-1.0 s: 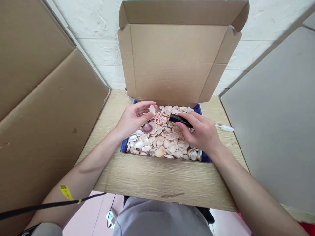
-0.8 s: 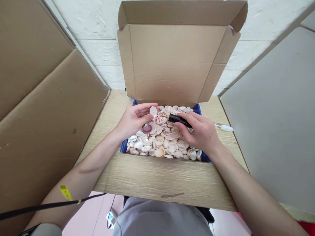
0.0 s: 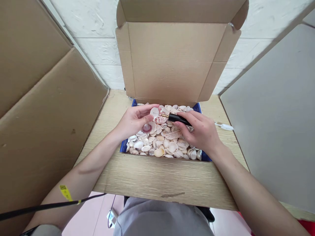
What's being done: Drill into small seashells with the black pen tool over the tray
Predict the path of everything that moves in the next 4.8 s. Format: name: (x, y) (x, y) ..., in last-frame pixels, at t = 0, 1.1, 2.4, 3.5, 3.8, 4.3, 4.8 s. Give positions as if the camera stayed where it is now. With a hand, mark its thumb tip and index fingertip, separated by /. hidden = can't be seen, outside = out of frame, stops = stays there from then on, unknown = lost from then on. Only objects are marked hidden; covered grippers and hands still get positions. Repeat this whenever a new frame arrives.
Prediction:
small white seashell: (155, 113) (156, 114) (157, 116) (158, 119) stops
left hand: (158, 116)/(161, 107) (160, 120)/(162, 108) (162, 122)/(163, 108) (162, 124)/(164, 112) (162, 129)/(164, 113) (162, 127)/(164, 112) (161, 121)/(164, 114)
right hand: (176, 123)/(176, 115) (179, 120)/(176, 115) (179, 118)/(181, 113) (183, 118)/(182, 113) (175, 124)/(176, 116) stops

